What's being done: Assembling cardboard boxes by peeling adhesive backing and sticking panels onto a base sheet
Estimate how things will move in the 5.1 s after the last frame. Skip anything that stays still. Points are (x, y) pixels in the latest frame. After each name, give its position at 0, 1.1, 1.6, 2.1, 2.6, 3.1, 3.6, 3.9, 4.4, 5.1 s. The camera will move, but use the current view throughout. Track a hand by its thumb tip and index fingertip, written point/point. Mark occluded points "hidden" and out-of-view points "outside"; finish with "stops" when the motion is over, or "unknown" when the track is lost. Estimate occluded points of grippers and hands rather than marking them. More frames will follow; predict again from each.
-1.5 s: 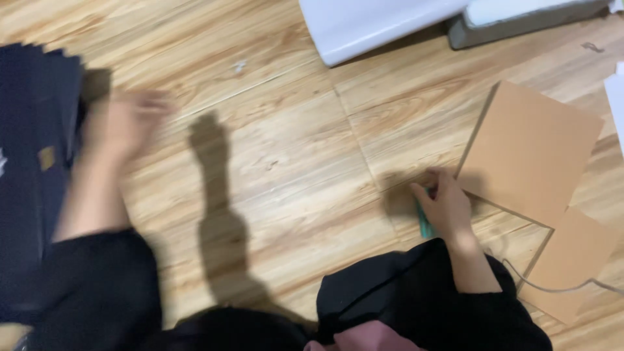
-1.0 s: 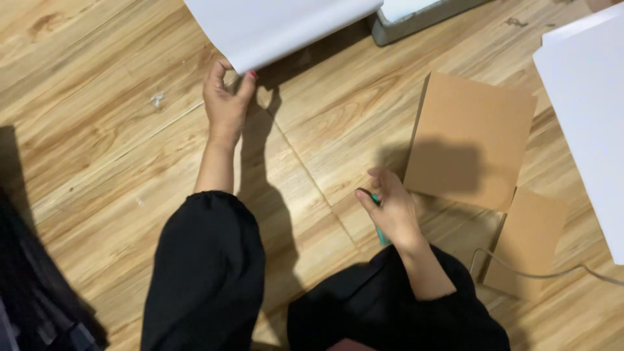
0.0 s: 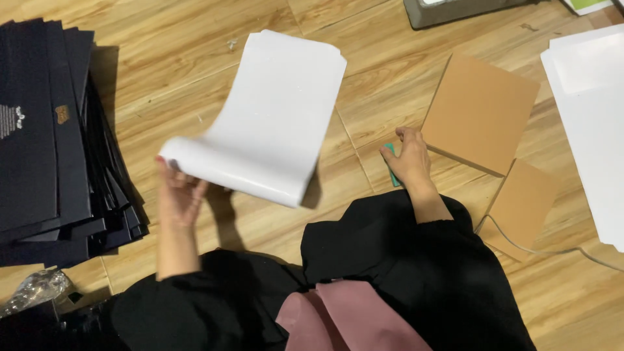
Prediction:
white glossy adhesive sheet: (271, 122) (298, 145) (282, 140) (285, 139) (295, 131) (294, 136) (292, 130) (285, 126) (284, 141) (285, 144)
left hand: (195, 168)/(200, 171) (220, 199)/(216, 184) (187, 166)/(167, 146) (193, 177)/(168, 162) (201, 188)/(210, 179) (193, 181)/(190, 168) (196, 173)/(229, 187) (186, 158)/(193, 153) (204, 194)/(175, 165) (194, 192)/(187, 163)
right hand: (382, 150)/(398, 132) (393, 109)/(404, 96) (387, 130)/(396, 109) (390, 130)/(398, 113) (389, 132)/(396, 116) (389, 131)/(393, 113) (390, 132)/(395, 113) (389, 132)/(394, 114) (387, 132)/(389, 111) (398, 129)/(394, 122)

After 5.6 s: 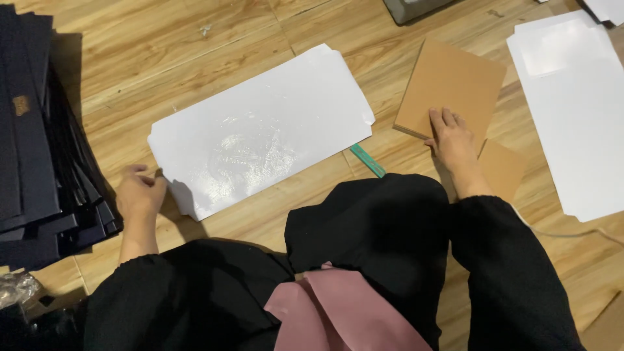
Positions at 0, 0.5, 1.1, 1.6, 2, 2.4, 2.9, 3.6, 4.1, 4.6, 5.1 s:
large brown cardboard panel: (451, 95) (457, 94) (465, 92) (375, 95) (262, 99) (234, 82) (249, 108) (243, 110) (252, 116) (263, 124) (263, 125)
left hand: (159, 181)/(144, 172) (130, 213)/(110, 207) (155, 202)/(139, 194) (154, 201)/(147, 190) (205, 148)/(197, 132) (193, 139)/(193, 130) (218, 161)/(211, 149) (216, 164)/(206, 156) (223, 168)/(215, 160) (233, 174)/(225, 167) (234, 174)/(226, 168)
right hand: (427, 143)/(432, 111) (396, 103)/(436, 98) (427, 118)/(430, 119) unknown

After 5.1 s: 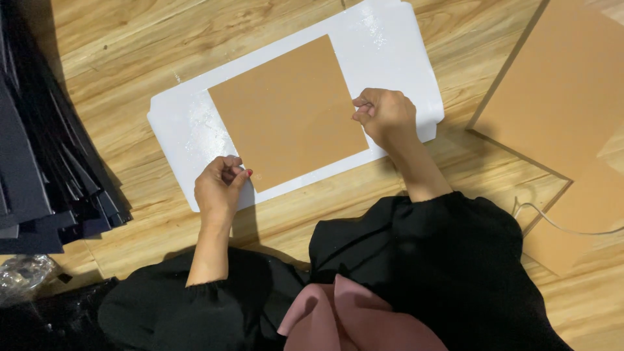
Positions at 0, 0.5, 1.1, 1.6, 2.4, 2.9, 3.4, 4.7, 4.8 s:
narrow brown cardboard panel: (575, 216) (575, 216) (575, 216) (575, 216) (582, 217) outside (422, 49) (382, 78) (382, 80)
left hand: (249, 174)/(240, 165) (250, 174)/(240, 166) (249, 175)/(232, 157) (246, 175)/(230, 132) (287, 170)/(269, 130) (353, 129)/(342, 91) (349, 114)/(343, 82) (362, 129)/(349, 84) (362, 130)/(349, 85)
right hand: (360, 117)/(357, 106) (363, 117)/(358, 107) (366, 115)/(360, 107) (360, 118)/(353, 97) (536, 208)/(599, 215) outside (453, 75)/(455, 52) (402, 90)/(418, 52) (403, 90)/(417, 54)

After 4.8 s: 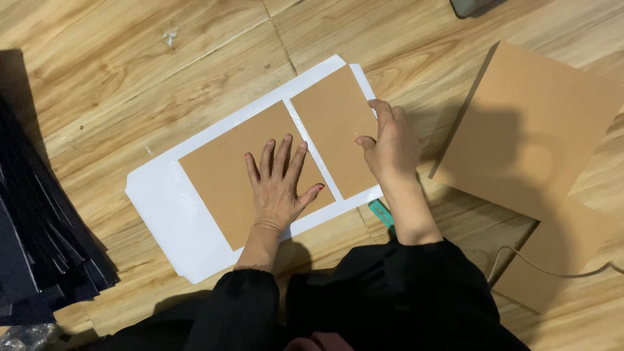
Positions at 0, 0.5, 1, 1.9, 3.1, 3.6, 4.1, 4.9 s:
left hand: (324, 183)/(306, 143) (325, 183)/(307, 143) (325, 183)/(308, 144) (332, 182)/(316, 138) (332, 182)/(311, 137) (328, 183)/(304, 139) (321, 193)/(274, 116) (320, 193)/(274, 115)
right hand: (363, 139)/(372, 104) (360, 140)/(372, 105) (360, 139)/(371, 105) (358, 140)/(372, 104) (359, 139)/(372, 106) (352, 178)/(340, 125) (346, 186)/(338, 121) (345, 183)/(330, 125)

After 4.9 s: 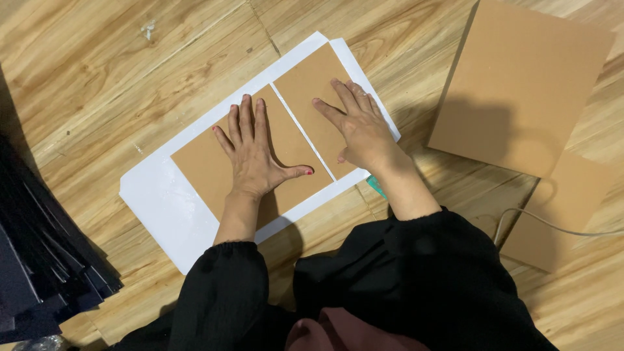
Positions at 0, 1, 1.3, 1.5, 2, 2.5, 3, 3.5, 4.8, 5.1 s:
left hand: (316, 174)/(260, 99) (314, 176)/(261, 100) (314, 175)/(262, 102) (314, 176)/(261, 101) (316, 176)/(260, 100) (311, 171)/(267, 108) (311, 172)/(279, 101) (311, 174)/(282, 101) (309, 173)/(280, 102) (308, 172)/(277, 117)
right hand: (340, 162)/(319, 104) (338, 163)/(318, 105) (338, 163)/(318, 107) (339, 164)/(317, 105) (338, 164)/(318, 103) (338, 166)/(319, 108) (341, 168)/(322, 113) (343, 170)/(323, 116) (340, 173)/(321, 128) (331, 165)/(321, 142)

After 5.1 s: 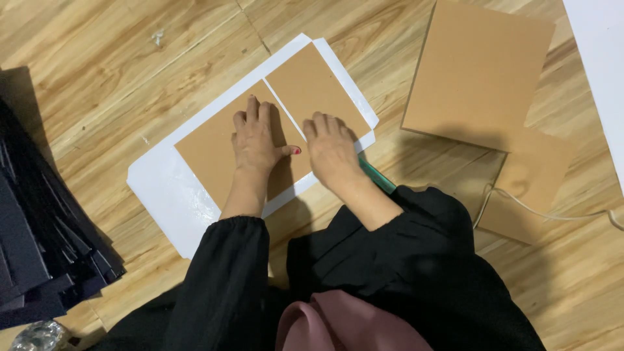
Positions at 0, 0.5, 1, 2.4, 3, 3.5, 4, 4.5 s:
narrow brown cardboard panel: (526, 186) (526, 186) (526, 186) (493, 156) (185, 199) (173, 203) (177, 201) (178, 200)
left hand: (297, 154)/(268, 104) (216, 184)/(196, 163) (155, 338)/(134, 332) (169, 230)/(153, 219) (176, 225)/(171, 214) (161, 233)/(152, 221) (168, 229)/(161, 217) (171, 226)/(163, 214)
right hand: (318, 146)/(308, 125) (367, 114)/(365, 105) (411, 149)/(401, 155) (500, 188)/(488, 151) (226, 194)/(222, 189) (213, 197)/(214, 188) (216, 196)/(213, 183) (213, 199)/(204, 180)

